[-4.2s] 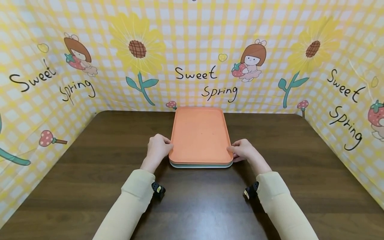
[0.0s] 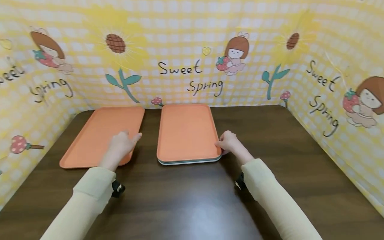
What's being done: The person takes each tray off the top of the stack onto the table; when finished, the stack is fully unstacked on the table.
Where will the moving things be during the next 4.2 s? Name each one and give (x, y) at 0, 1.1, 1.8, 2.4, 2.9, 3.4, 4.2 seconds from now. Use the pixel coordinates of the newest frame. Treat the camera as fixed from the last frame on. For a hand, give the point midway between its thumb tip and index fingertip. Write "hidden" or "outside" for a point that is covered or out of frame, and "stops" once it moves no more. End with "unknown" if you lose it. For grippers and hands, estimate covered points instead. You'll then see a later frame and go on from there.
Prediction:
orange tray: (188, 131) (188, 131) (169, 132) (163, 131) stops
teal tray: hidden (187, 162) (165, 164) (157, 163) stops
white tray: hidden (190, 164) (170, 165) (162, 164) stops
left hand: (129, 132) (151, 146) (131, 148) (126, 145) (126, 145) (125, 147) (127, 144)
right hand: (211, 146) (211, 144) (193, 146) (186, 145) (188, 143) (187, 141) (187, 138)

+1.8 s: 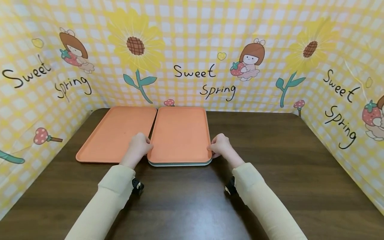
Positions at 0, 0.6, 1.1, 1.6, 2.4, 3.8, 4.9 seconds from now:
orange tray: (181, 133) (175, 132) (174, 132) (174, 132) (174, 130) (198, 128) (238, 133)
teal tray: (179, 164) (171, 161) (168, 135) stops
white tray: (179, 166) (172, 164) (172, 164) (172, 164) (172, 164) hidden hidden
right hand: (203, 149) (196, 147) (198, 146) (197, 144) (198, 140) (219, 140) (257, 146)

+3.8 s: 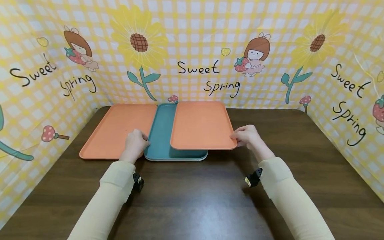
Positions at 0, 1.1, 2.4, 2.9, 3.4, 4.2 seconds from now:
orange tray: (202, 125) (243, 130) (233, 130) stops
right hand: (224, 136) (262, 143) (255, 143) (255, 143) (254, 130) (216, 128)

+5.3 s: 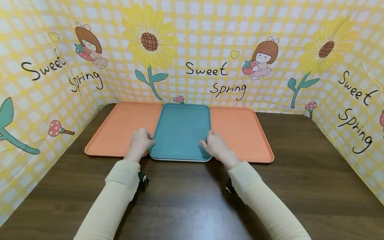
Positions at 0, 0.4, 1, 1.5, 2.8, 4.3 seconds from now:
teal tray: (183, 131) (183, 131) (184, 131) (184, 130) (186, 128) (225, 125)
right hand: (199, 135) (204, 142) (208, 141) (209, 139) (208, 139) (245, 135)

